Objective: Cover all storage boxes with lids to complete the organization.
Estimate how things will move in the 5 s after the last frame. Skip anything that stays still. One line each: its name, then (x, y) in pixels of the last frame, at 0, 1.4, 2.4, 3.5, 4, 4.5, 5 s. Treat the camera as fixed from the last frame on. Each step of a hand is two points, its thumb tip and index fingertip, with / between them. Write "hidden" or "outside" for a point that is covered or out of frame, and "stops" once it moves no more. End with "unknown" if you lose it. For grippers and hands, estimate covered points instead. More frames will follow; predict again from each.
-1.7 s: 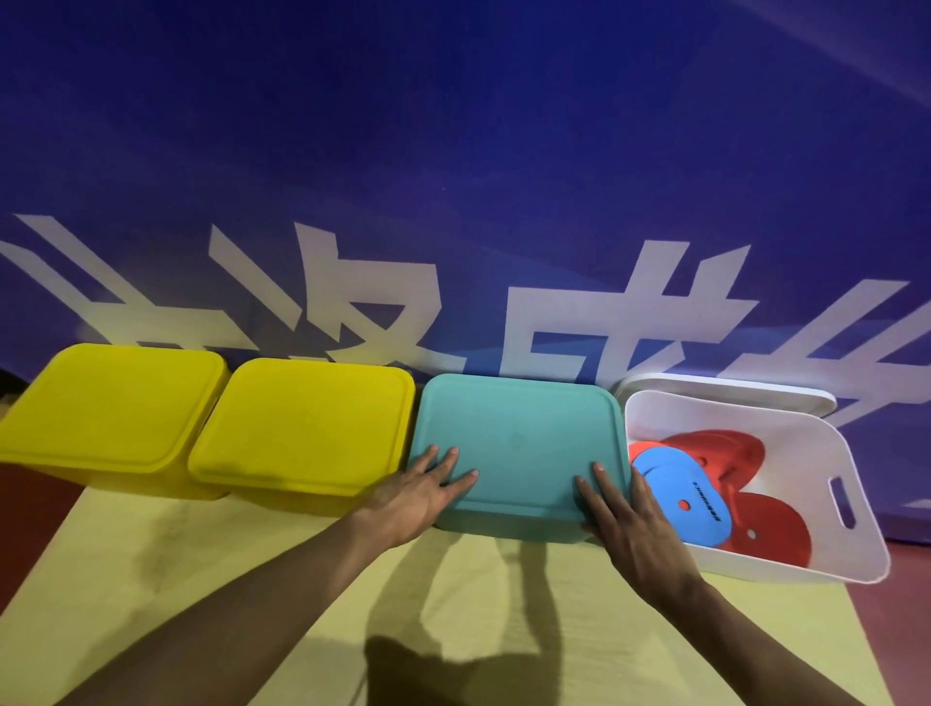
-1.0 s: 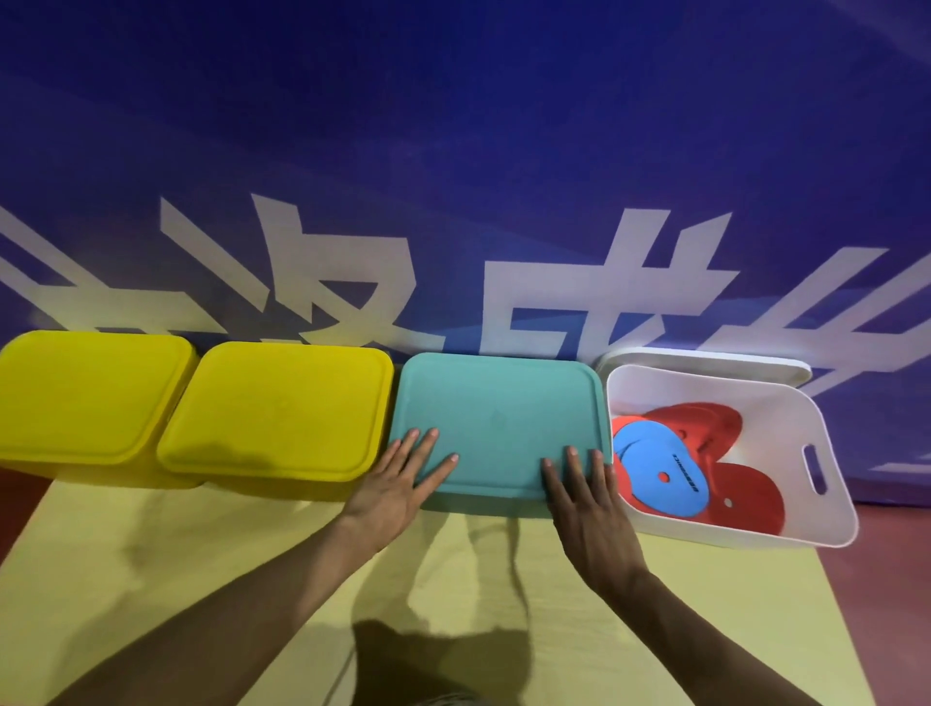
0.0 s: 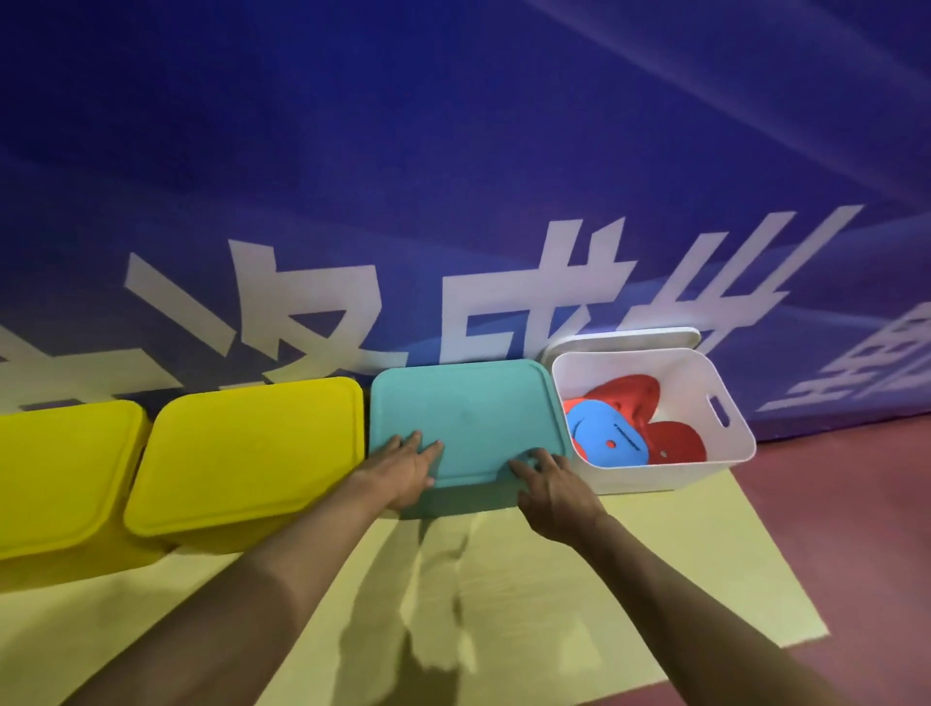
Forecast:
white plastic lid: (623, 342) (623, 342) (646, 331) (666, 398) (658, 403) (656, 403) (664, 396)
left hand: (432, 477)/(440, 437) (504, 394)/(498, 351) (572, 398)/(575, 330) (630, 449)/(633, 415) (628, 480)/(624, 438) (596, 472)/(625, 430) (619, 457)/(639, 422)
right hand: (527, 494)/(520, 473) (629, 353)/(615, 330) (682, 336)/(664, 315) (702, 462)/(689, 439) (680, 472)/(667, 428) (701, 469)/(713, 395) (710, 458)/(717, 388)

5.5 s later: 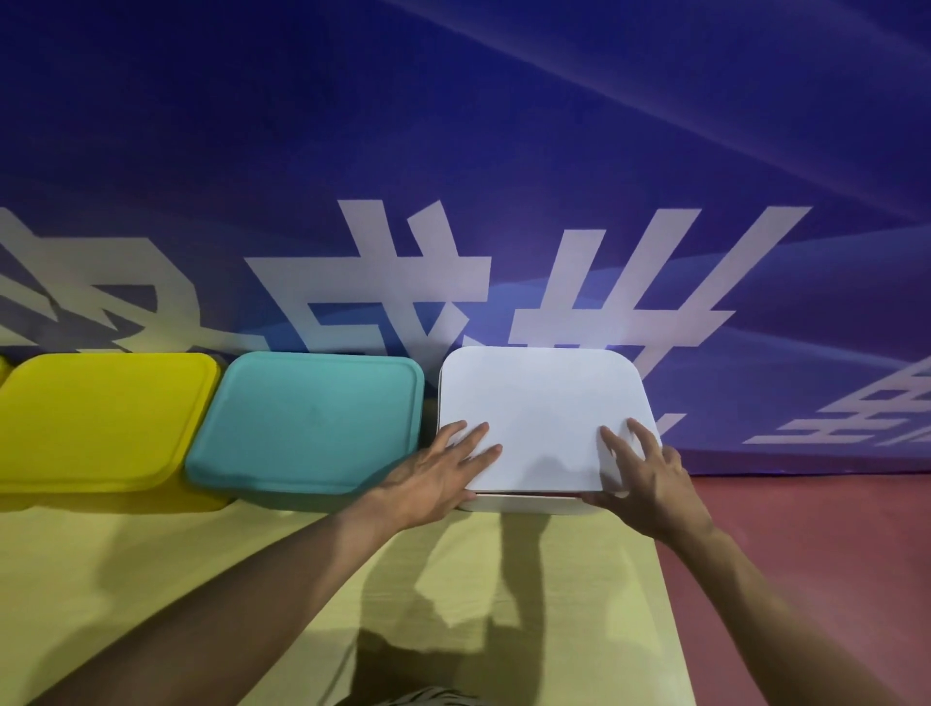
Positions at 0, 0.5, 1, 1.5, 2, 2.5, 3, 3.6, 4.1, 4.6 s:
left hand: (474, 486)/(494, 441) (454, 478)/(489, 444) (447, 484)/(486, 456) (443, 483)/(474, 445) (439, 475)/(479, 446) (439, 479)/(478, 447) (441, 483)/(476, 450) (442, 481)/(475, 452) (439, 480)/(476, 450) (452, 477)/(480, 449)
right hand: (585, 498)/(607, 435) (591, 490)/(602, 435) (582, 509)/(598, 450) (618, 522)/(608, 449) (639, 509)/(623, 447) (634, 506)/(621, 438) (647, 501)/(628, 436) (673, 502)/(633, 444) (665, 470)/(602, 447) (671, 470)/(603, 449)

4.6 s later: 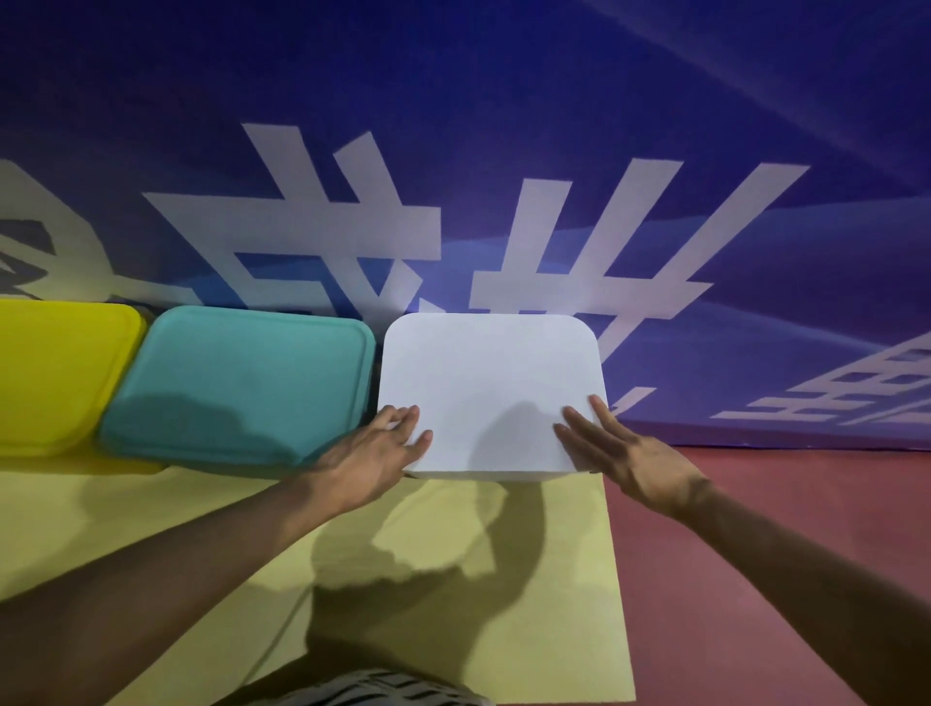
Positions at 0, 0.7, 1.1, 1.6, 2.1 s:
left hand: (398, 451)/(431, 422) (418, 464)/(434, 414) (399, 466)/(409, 379) (390, 434)/(399, 336) (380, 431)/(392, 324)
right hand: (629, 452)/(560, 428) (537, 487)/(548, 395) (505, 419)/(551, 338) (525, 357)/(564, 321) (510, 378)/(554, 322)

